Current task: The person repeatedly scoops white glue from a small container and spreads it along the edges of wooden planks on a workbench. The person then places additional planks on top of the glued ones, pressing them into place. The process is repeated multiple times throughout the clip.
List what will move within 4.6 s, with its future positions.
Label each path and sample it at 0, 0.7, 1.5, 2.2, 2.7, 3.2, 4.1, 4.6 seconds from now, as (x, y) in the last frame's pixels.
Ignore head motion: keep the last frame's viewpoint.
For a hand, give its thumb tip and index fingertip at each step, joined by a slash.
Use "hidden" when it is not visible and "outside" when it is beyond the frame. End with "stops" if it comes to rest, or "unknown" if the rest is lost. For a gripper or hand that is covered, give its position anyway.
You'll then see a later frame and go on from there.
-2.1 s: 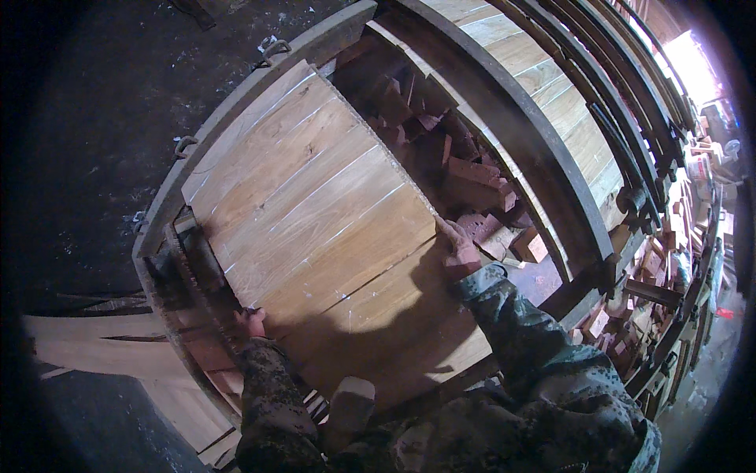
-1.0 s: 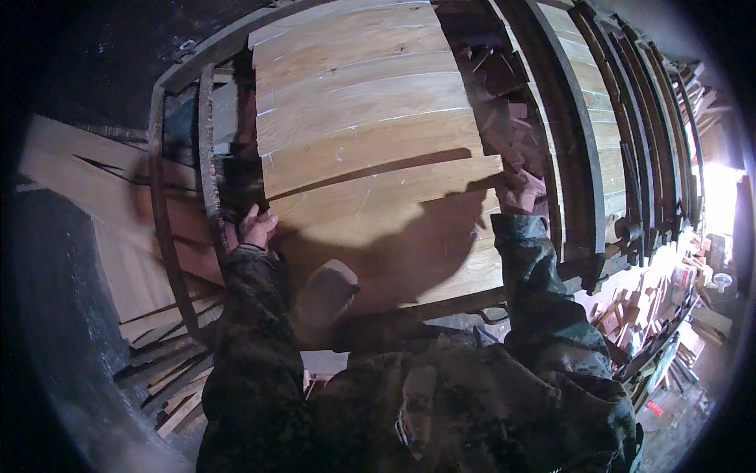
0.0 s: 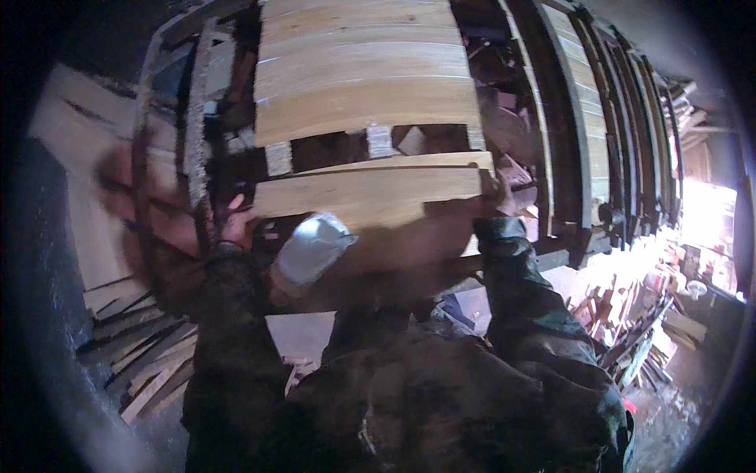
white glue container with handle: (311, 251) (311, 251) (323, 250) (337, 151) (341, 89) (322, 90) stops
glue brush: (346, 240) (346, 240) (353, 227) (380, 142) (393, 124) (400, 127) (312, 191) (379, 190)
left hand: (252, 206)/(241, 195) (246, 234)/(242, 218) (322, 271)/(299, 250) (322, 186)/(299, 134) (324, 109)/(319, 68) (246, 133)/(229, 101) (289, 284)/(279, 270) (292, 281)/(286, 267)
right hand: (487, 185)/(492, 171) (494, 177)/(497, 160) (357, 240)/(349, 236) (421, 136)/(408, 146) (418, 120)/(405, 125) (413, 137)/(410, 133) (319, 199)/(306, 193) (402, 189)/(389, 179)

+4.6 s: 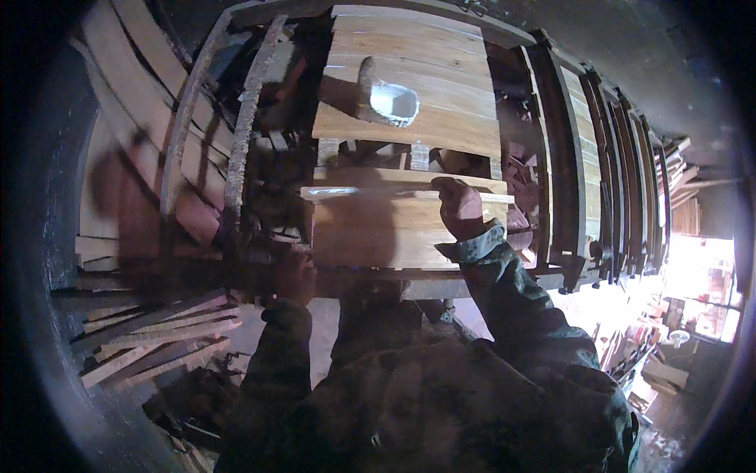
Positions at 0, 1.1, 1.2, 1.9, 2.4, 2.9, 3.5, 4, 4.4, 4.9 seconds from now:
glue brush: (418, 194) (509, 202) (513, 202) (493, 207) (362, 200) (294, 200) (489, 210) (536, 218) (415, 208) (512, 199)
left hand: (314, 270)/(310, 255) (304, 272)/(299, 256) (303, 272)/(297, 256) (302, 271)/(296, 262) (313, 269)/(310, 262) (314, 267)/(310, 259) (306, 270)/(303, 269) (295, 273)/(291, 274) (299, 265)/(292, 263) (295, 269)/(288, 266)
right hand: (443, 192)/(434, 181) (527, 210)/(524, 204) (529, 212)/(527, 207) (495, 222)/(495, 209) (366, 216)/(359, 201) (311, 218)/(312, 200) (510, 219)/(499, 221) (545, 230)/(542, 224) (439, 233)/(439, 216) (519, 217)/(521, 205)

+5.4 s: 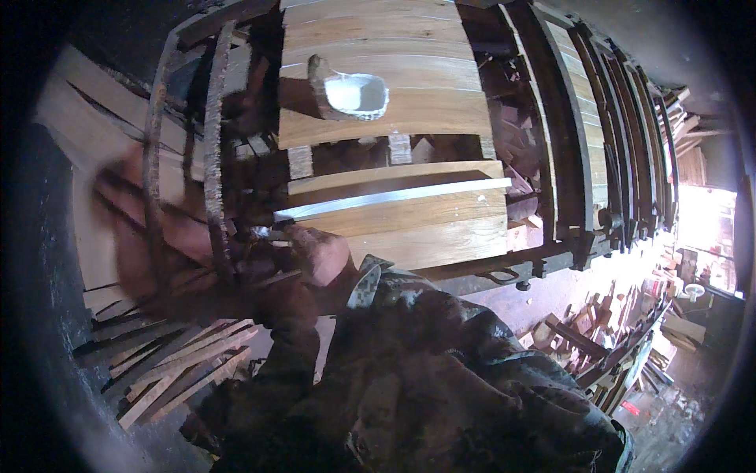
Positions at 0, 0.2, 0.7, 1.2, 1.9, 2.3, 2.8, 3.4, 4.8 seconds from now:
glue brush: (274, 234) (335, 218) (482, 155) (385, 97) stops
light wooden plank: (395, 193) (395, 193) (395, 193) (376, 203) (390, 160) (391, 160) (394, 157) (389, 150) (389, 150)
light wooden plank: (395, 174) (395, 174) (395, 174) (395, 174) (395, 174) (395, 174) (395, 174) (397, 189) (381, 223)
left hand: (295, 286)/(286, 273) (304, 287)/(298, 270) (294, 251)/(270, 233) (302, 236)/(286, 215) (273, 183)/(272, 180) (288, 176)/(276, 178) (286, 176)/(281, 173) (281, 198)/(282, 189) (287, 251)/(285, 238)
right hand: (303, 248)/(295, 228) (364, 226)/(360, 217) (516, 178)/(512, 168) (440, 125)/(434, 93) (482, 167)/(492, 150) (477, 170)/(491, 152) (479, 169)/(492, 150) (492, 172)/(495, 160) (482, 171)/(485, 151)

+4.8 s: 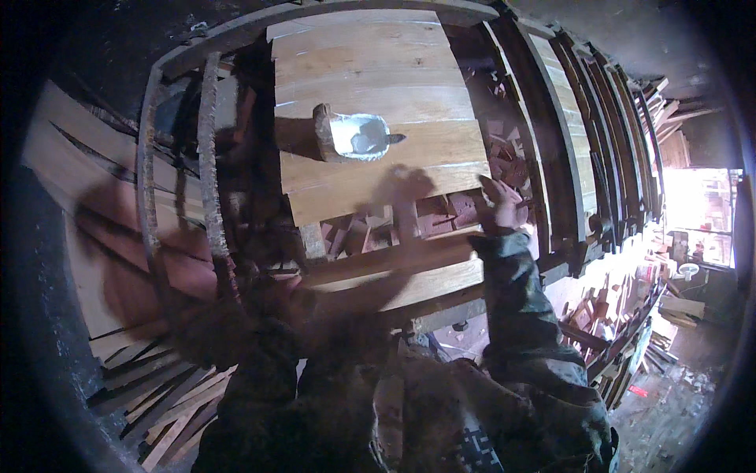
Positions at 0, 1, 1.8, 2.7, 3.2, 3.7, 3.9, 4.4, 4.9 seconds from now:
glue brush: (386, 140) (390, 156) (348, 279) (417, 269) (483, 253) (527, 244) (537, 240) (432, 289) (319, 316)
light wooden plank: (390, 260) (394, 261) (390, 247) (397, 246) (395, 245) (408, 242) (413, 243) (413, 235) (414, 243)
left hand: (299, 292)/(295, 280) (310, 306)/(295, 288) (318, 283)/(299, 267) (308, 277)/(295, 264) (303, 280)/(285, 261) (317, 281)/(306, 268) (323, 281)/(312, 269) (325, 275)/(314, 266) (322, 274)/(316, 267)
right hand: (480, 199)/(483, 179) (418, 156)/(414, 162) (382, 256)/(377, 256) (430, 261)/(433, 252) (498, 250)/(500, 243) (542, 244)/(542, 239) (550, 243)/(551, 235) (441, 294)/(440, 283) (347, 317)/(344, 304)

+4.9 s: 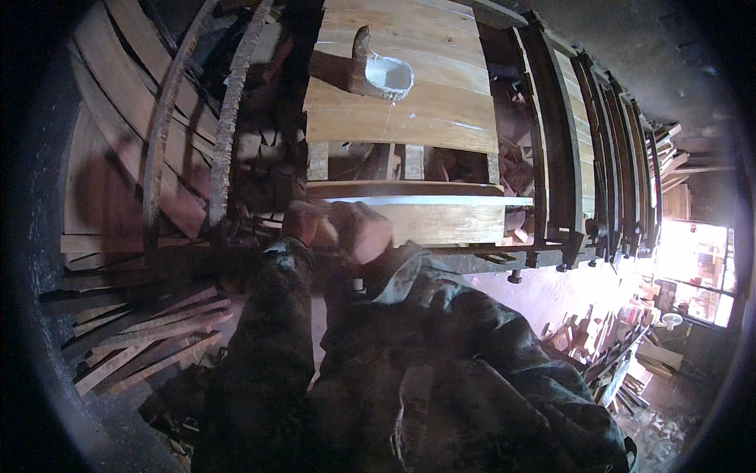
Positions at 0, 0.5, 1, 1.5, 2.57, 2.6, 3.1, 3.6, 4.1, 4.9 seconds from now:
glue brush: (310, 209) (501, 211) (506, 211) (532, 207) (433, 207) (451, 208) (523, 213) (463, 227) (484, 226) (519, 218)
light wooden plank: (413, 199) (418, 199) (410, 199) (410, 199) (415, 199) (413, 199) (410, 193) (412, 212) (414, 221) (418, 216)
left hand: (316, 207)/(312, 201) (312, 212)/(306, 201) (303, 213)/(293, 198) (302, 215)/(292, 202) (313, 213)/(311, 204) (312, 214)/(308, 202) (302, 212)/(285, 198) (301, 224)/(301, 207) (304, 229)/(310, 214) (300, 227)/(306, 212)
right hand: (336, 226)/(337, 211) (519, 222)/(519, 224) (515, 228)/(516, 222) (539, 223)/(542, 218) (458, 227)/(454, 210) (472, 229)/(471, 214) (532, 232)/(530, 227) (490, 244)/(489, 234) (504, 217)/(505, 215) (539, 224)/(537, 225)

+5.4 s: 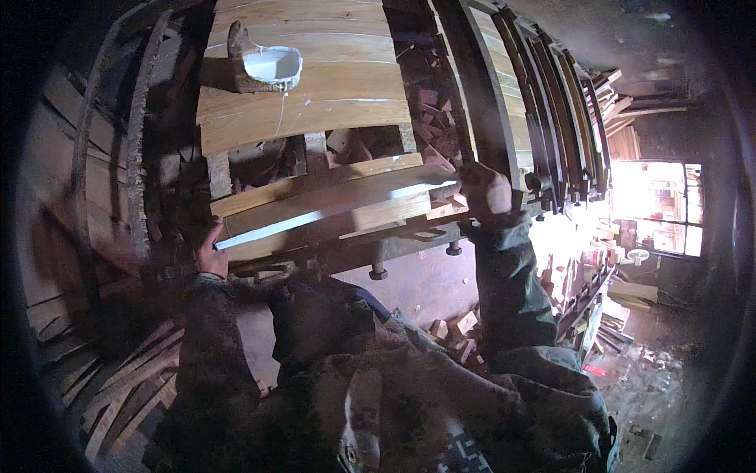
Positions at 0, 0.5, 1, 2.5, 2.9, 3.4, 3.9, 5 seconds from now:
glue brush: (444, 187) (323, 201) (301, 97) (294, 71) stops
light wooden plank: (337, 205) (330, 192) (331, 189) (330, 188) (315, 161) (313, 168) (308, 158) (308, 158)
left hand: (223, 243)/(220, 224) (223, 223)/(225, 213) (231, 221)/(233, 211) (229, 228)/(224, 218) (204, 199)/(203, 192) (204, 193)/(200, 185) (200, 210)/(191, 202) (207, 219)/(188, 203)
right hand: (463, 177)/(461, 174) (340, 220)/(337, 208) (326, 104)/(326, 94) (447, 166)/(450, 159) (413, 160)/(420, 146) (402, 162)/(413, 140) (410, 167)/(423, 154) (418, 172)/(421, 161)

